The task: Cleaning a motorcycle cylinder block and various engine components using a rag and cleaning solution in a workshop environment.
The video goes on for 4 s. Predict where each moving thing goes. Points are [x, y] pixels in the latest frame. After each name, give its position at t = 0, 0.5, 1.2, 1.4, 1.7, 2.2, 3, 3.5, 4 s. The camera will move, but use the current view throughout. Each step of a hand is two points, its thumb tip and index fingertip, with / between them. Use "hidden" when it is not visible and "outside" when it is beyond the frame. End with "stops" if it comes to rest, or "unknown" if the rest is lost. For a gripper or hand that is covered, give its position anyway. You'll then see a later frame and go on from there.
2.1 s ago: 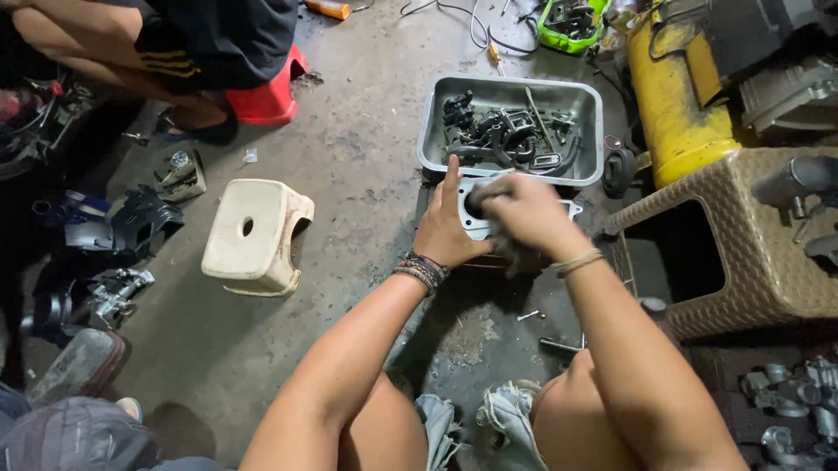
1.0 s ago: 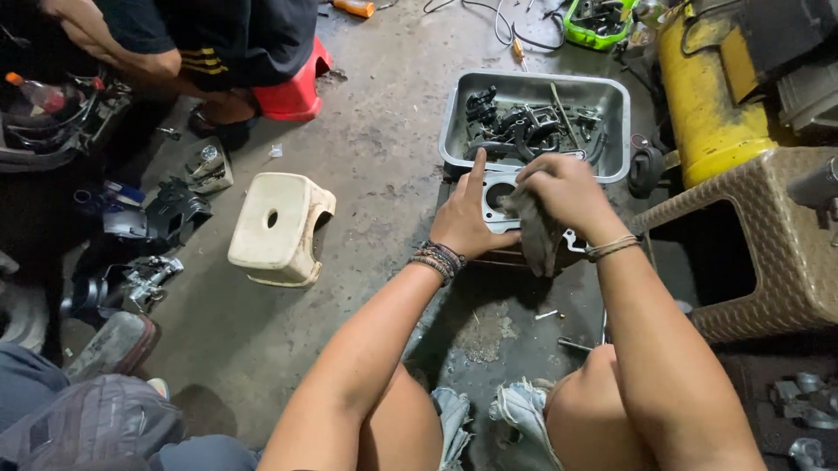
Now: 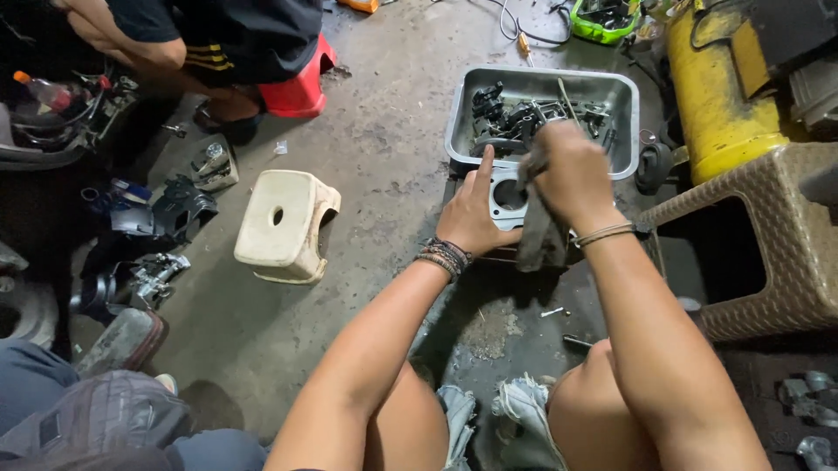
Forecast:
dirty grey-brown rag: [538, 209] [525, 222] [523, 206] [549, 188] [520, 187] [504, 190] [507, 190] [502, 190] [501, 192]
right hand: [546, 165]/[542, 145] [516, 205]/[507, 184] [535, 176]/[526, 158] [546, 143]/[572, 132] [510, 189]/[521, 169] [502, 198]/[501, 157] [519, 195]/[511, 179] [499, 203]/[498, 202] [491, 212]/[502, 202]

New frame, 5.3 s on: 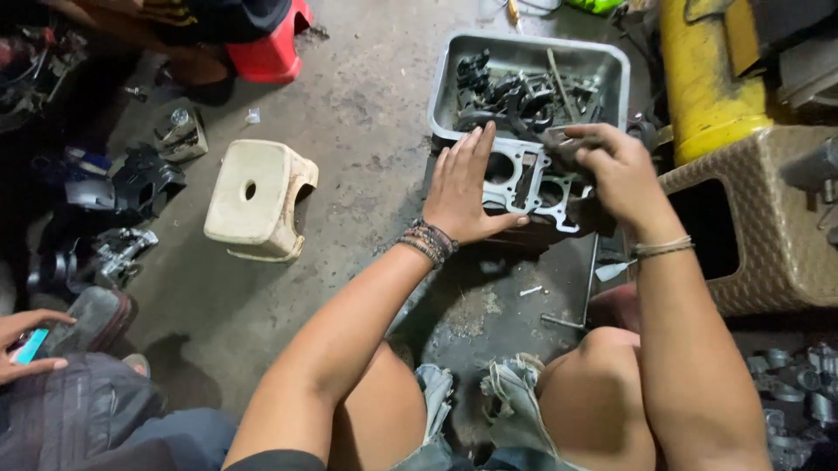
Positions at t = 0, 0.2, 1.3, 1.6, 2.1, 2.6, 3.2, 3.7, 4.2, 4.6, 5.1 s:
finned metal cylinder block: [505, 174] [503, 177] [518, 180] [525, 182] [519, 173] [528, 171] [528, 173] [539, 171] [520, 164] [518, 170] [504, 179]
dirty grey-brown rag: [571, 157] [564, 166] [591, 167] [651, 188] [669, 234] [643, 181] [583, 181] [559, 206] [667, 137] [646, 160] [587, 169]
left hand: [525, 218]/[488, 120] [529, 220]/[493, 126] [493, 175]/[501, 166] [532, 224]/[532, 149] [517, 220]/[535, 123] [533, 223]/[534, 117] [517, 184]/[520, 184] [532, 215]/[537, 133] [542, 196]/[502, 123] [529, 202]/[508, 127] [493, 216]/[515, 147]
right hand: [578, 157]/[564, 133] [578, 152]/[566, 125] [642, 167]/[633, 170] [703, 165]/[681, 150] [645, 210]/[661, 211] [684, 167]/[676, 155] [627, 199]/[612, 188] [586, 193]/[571, 187] [738, 116]/[714, 100] [692, 115]/[673, 144] [604, 154]/[600, 148]

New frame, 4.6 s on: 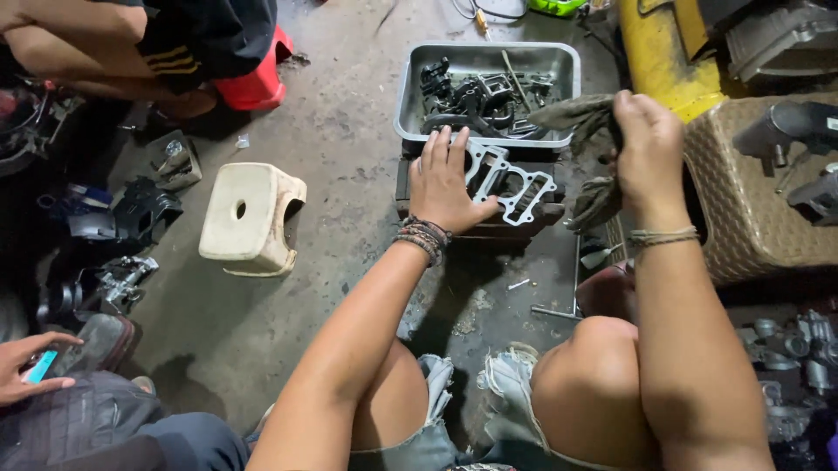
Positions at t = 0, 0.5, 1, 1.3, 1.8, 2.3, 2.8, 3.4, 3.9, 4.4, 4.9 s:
finned metal cylinder block: [477, 167] [463, 177] [460, 174] [455, 175] [454, 176] [449, 179] [439, 164] [436, 178] stops
dirty grey-brown rag: [589, 147] [543, 160] [517, 219] [512, 233] [529, 197] [504, 221] [464, 215] [506, 182] [496, 184] [467, 197] [475, 176]
left hand: [492, 198]/[462, 128] [458, 214]/[471, 146] [470, 214]/[456, 134] [462, 216]/[456, 138] [462, 214]/[452, 139] [454, 218]/[452, 144] [432, 210]/[431, 151] [427, 223]/[430, 155] [425, 223]/[435, 158] [427, 223]/[436, 157] [428, 214]/[431, 151]
right hand: [624, 99]/[612, 128] [555, 145]/[554, 140] [496, 166]/[494, 183] [493, 177]/[498, 188] [531, 148]/[534, 164] [472, 188]/[483, 202] [450, 194]/[447, 180] [501, 160]/[492, 149] [523, 179]/[499, 168] [462, 193]/[451, 193] [472, 177]/[460, 165]

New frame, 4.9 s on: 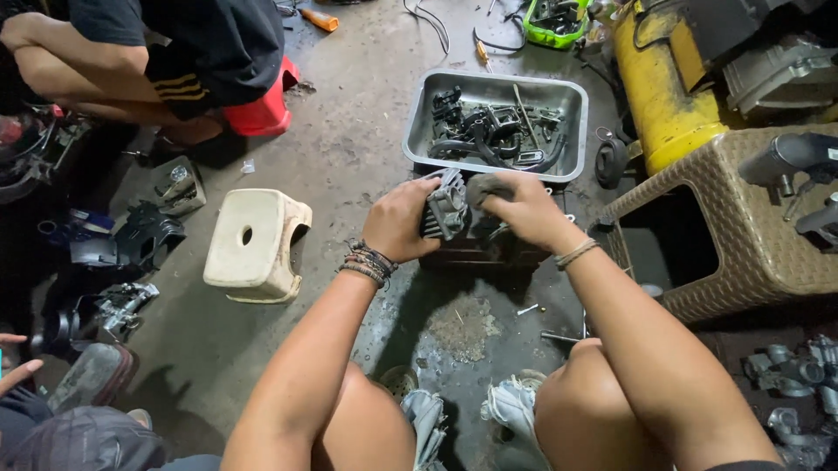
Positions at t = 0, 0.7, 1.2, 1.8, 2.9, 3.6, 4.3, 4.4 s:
finned metal cylinder block: [444, 204] [445, 205] [441, 203] [425, 193] [421, 191] [441, 186] [463, 180] [466, 181]
dirty grey-brown rag: [486, 203] [505, 189] [515, 158] [547, 168] [493, 214] [549, 234] [494, 229] [502, 229]
left hand: [436, 239]/[439, 178] [433, 241]/[439, 179] [432, 237]/[434, 177] [438, 223]/[410, 173] [445, 187]/[400, 182] [458, 187]/[421, 148] [479, 155]/[446, 142] [476, 149]/[456, 138]
right hand: [483, 204]/[470, 192] [510, 173]/[511, 159] [518, 138]/[512, 118] [548, 153]/[550, 134] [518, 166]/[497, 152] [514, 200]/[519, 203] [497, 195]/[493, 182] [491, 195]/[493, 182]

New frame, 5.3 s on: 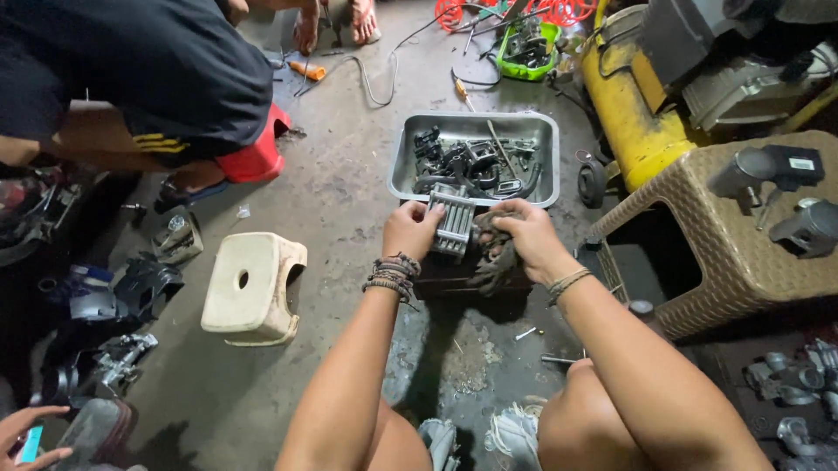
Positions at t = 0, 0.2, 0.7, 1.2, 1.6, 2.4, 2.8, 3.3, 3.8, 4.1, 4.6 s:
dirty grey-brown rag: [492, 249] [499, 255] [497, 244] [495, 272] [483, 265] [488, 263] [494, 255] [490, 239] [489, 260] stops
right hand: [493, 221]/[490, 206] [495, 226]/[496, 207] [478, 244]/[480, 231] [486, 238]/[479, 232] [473, 251]/[471, 241] [473, 252]/[476, 237] [472, 250]/[476, 236] [478, 252]/[480, 231] [472, 236]/[483, 229] [474, 238]/[481, 228] [476, 229]/[483, 226]

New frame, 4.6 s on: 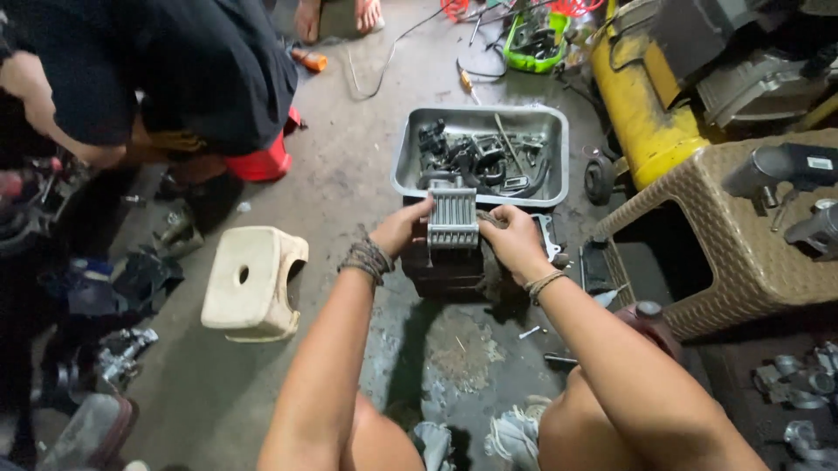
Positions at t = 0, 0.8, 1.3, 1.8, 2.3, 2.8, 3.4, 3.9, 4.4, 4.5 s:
dirty grey-brown rag: [495, 255] [490, 266] [488, 253] [488, 273] [496, 253] [498, 253] [499, 255] [493, 264] [499, 275] [492, 272]
left hand: [432, 196]/[441, 203] [428, 206]/[436, 203] [426, 213]/[431, 206] [426, 200]/[428, 205] [428, 200]/[425, 205] [426, 204]/[430, 205] [430, 204]/[435, 209] [426, 199]/[427, 204] stops
right hand: [477, 225]/[484, 222] [480, 227]/[473, 219] [471, 246]/[470, 228] [481, 227]/[479, 222] [484, 236]/[478, 224] [484, 245]/[479, 234] [483, 243]/[476, 227] [475, 247]/[469, 235] [471, 232]/[475, 224] [471, 234]/[473, 223]

